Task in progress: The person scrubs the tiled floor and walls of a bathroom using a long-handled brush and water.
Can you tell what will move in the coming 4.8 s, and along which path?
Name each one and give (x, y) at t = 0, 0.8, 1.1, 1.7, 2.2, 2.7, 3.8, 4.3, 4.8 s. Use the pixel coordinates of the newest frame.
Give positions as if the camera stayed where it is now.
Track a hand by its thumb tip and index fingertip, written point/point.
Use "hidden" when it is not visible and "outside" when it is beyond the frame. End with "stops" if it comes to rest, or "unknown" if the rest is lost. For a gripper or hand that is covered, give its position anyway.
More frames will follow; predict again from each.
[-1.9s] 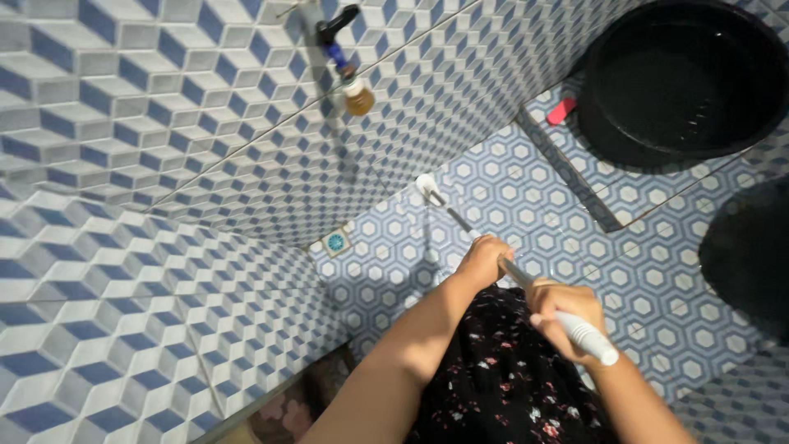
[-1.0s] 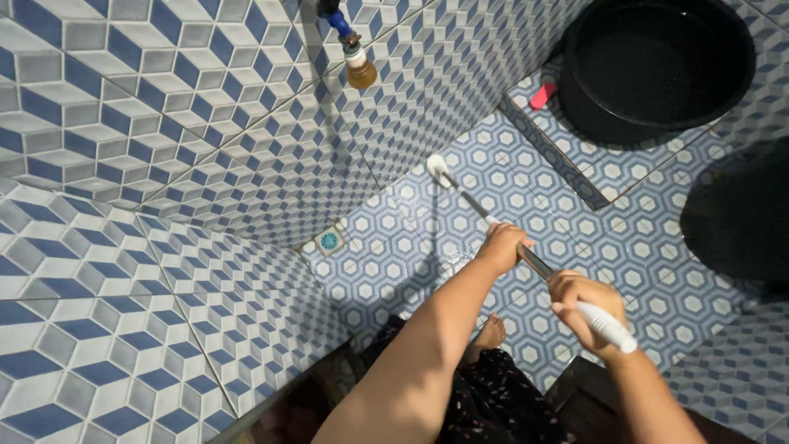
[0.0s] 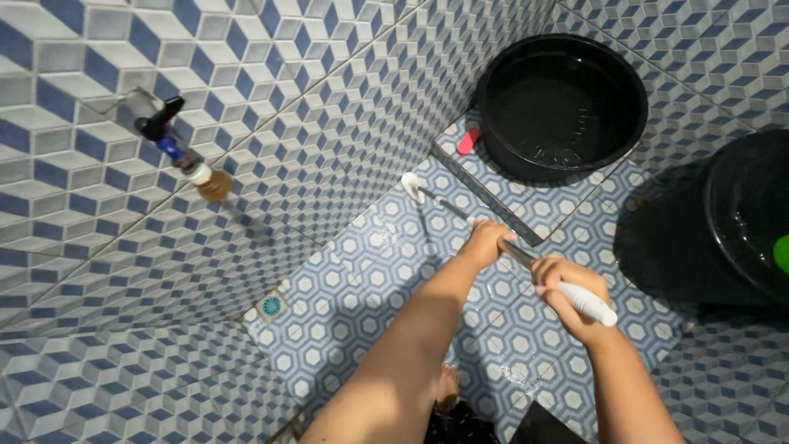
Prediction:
long-handled scrub brush with white head and grip: (501, 244) (417, 281) (381, 295) (491, 272) (643, 426) (539, 397) outside (600, 380) (589, 422)
left hand: (513, 237)/(501, 243) (436, 271)/(431, 274) (397, 283)/(398, 282) (505, 265)/(491, 268) (635, 421)/(622, 418) (523, 395)/(528, 393) outside/(567, 443) (565, 387)/(578, 375) (564, 418)/(557, 414)
right hand: (538, 289)/(548, 297) (468, 315)/(484, 314) (418, 326)/(433, 323) (514, 333)/(527, 342) outside outside outside outside outside

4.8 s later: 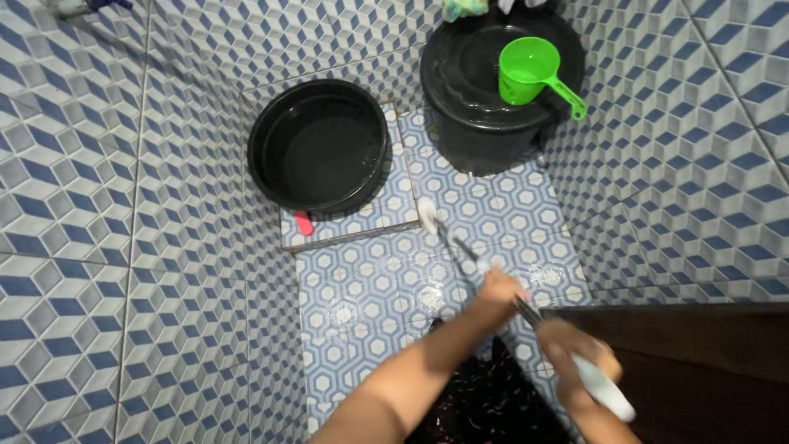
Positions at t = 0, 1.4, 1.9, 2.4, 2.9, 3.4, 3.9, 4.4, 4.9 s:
long-handled scrub brush with white head and grip: (514, 301) (471, 202) (428, 156) (423, 141) (422, 144) (437, 161) (429, 139) (421, 130) (455, 163)
left hand: (522, 299)/(518, 301) (478, 221)/(479, 218) (443, 181)/(442, 174) (444, 171)/(442, 165) (439, 168)/(439, 167) (451, 195)/(453, 187) (446, 163)/(442, 161) (440, 152)/(437, 150) (464, 181)/(464, 179)
right hand: (557, 346)/(551, 336) (496, 214)/(495, 222) (427, 162)/(428, 159) (418, 150)/(418, 157) (414, 154)/(413, 156) (431, 154)/(434, 163) (431, 140)/(429, 143) (411, 138)/(413, 137) (462, 164)/(463, 168)

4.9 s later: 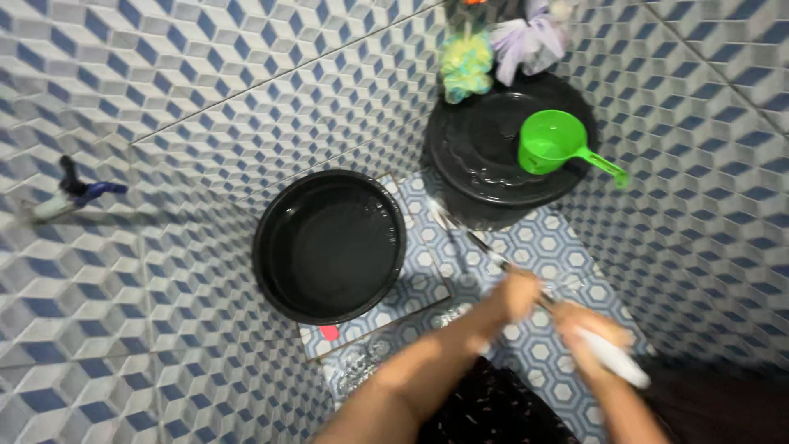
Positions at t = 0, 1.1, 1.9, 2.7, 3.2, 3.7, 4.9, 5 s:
long-handled scrub brush with white head and grip: (531, 292) (555, 330) outside outside outside outside outside (650, 420)
left hand: (533, 295)/(532, 294) (549, 332)/(547, 327) outside/(631, 441) outside outside outside/(616, 440) (637, 425)/(632, 418) (628, 410)/(626, 405)
right hand: (560, 321)/(562, 327) (613, 385)/(606, 389) outside outside outside outside outside outside

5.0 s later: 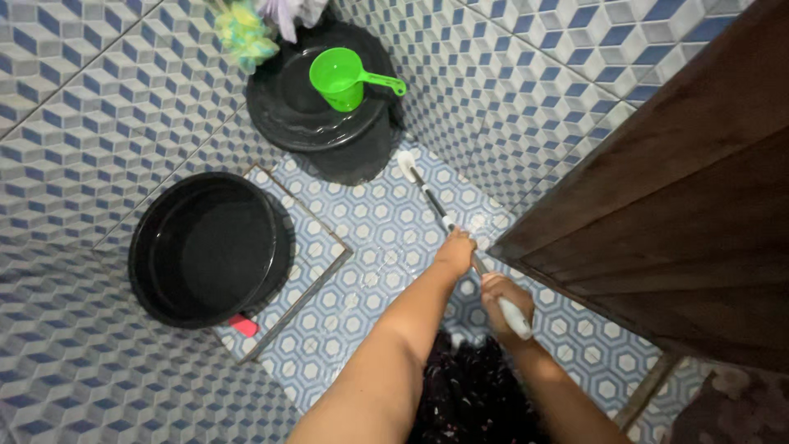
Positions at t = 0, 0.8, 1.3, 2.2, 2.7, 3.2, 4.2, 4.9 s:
long-handled scrub brush with white head and grip: (466, 249) (442, 200) (459, 157) (461, 140) (513, 159) (504, 177) (527, 253) (551, 280)
left hand: (472, 254)/(472, 252) (452, 210)/(457, 207) (465, 188)/(474, 176) (472, 167)/(476, 159) (523, 168)/(529, 151) (508, 197)/(525, 173) (538, 263)/(536, 259) (551, 289)/(561, 275)
right hand: (497, 305)/(495, 293) (461, 228)/(463, 233) (484, 160)/(481, 163) (485, 143)/(486, 145) (535, 156)/(542, 163) (534, 184)/(537, 187) (579, 291)/(575, 281) (635, 320)/(627, 320)

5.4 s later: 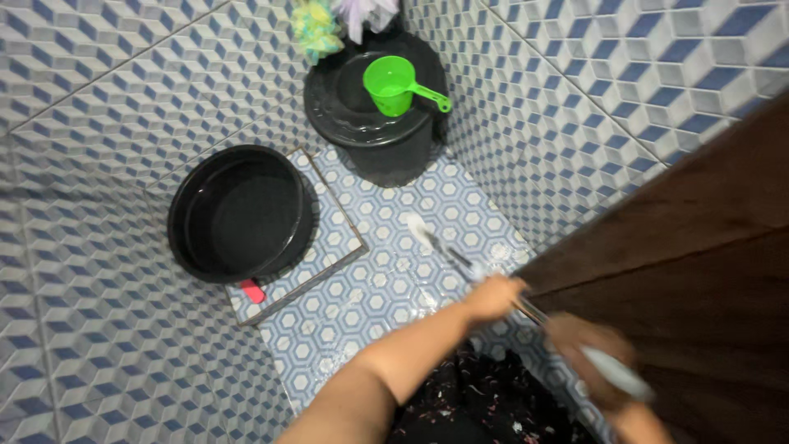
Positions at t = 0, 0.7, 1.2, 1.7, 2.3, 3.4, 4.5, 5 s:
long-handled scrub brush with white head and grip: (517, 301) (461, 298) (409, 269) (418, 314) (365, 242) (350, 236) (366, 251) (328, 205)
left hand: (513, 300)/(526, 288) (462, 297)/(472, 291) (413, 270)/(427, 261) (436, 320)/(448, 304) (384, 245)/(382, 242) (368, 241)/(373, 222) (381, 253)/(384, 244) (353, 213)/(354, 202)
right hand: (557, 349)/(554, 344) (506, 346)/(506, 336) (425, 308)/(422, 296) (448, 371)/(458, 377) (369, 270)/(371, 277) (355, 270)/(360, 270) (377, 295)/(378, 293) (324, 232)/(322, 231)

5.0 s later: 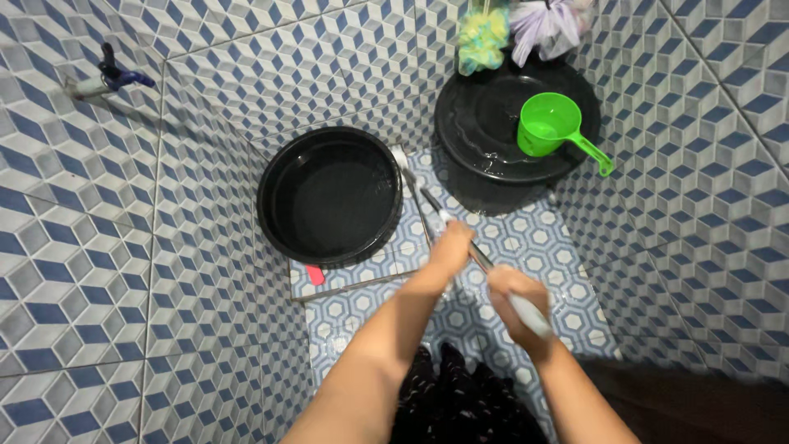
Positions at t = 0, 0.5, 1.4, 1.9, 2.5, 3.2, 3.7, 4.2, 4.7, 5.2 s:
long-handled scrub brush with white head and grip: (467, 244) (448, 234) (452, 252) (431, 250) (499, 335) (503, 355) (529, 387) (526, 363) (504, 350) (502, 338)
left hand: (468, 250)/(472, 239) (451, 233)/(454, 221) (454, 258)/(455, 250) (440, 249)/(446, 242) (506, 322)/(505, 318) (517, 337)/(505, 343) (539, 368)/(528, 366) (526, 347)/(532, 340) (516, 337)/(518, 333) (511, 318)/(504, 320)
right hand: (495, 291)/(491, 288) (461, 271)/(466, 275) (473, 298)/(475, 301) (437, 301)/(442, 305) (533, 412)/(540, 412) (539, 428)/(541, 423) outside outside outside (536, 430)/(548, 438)

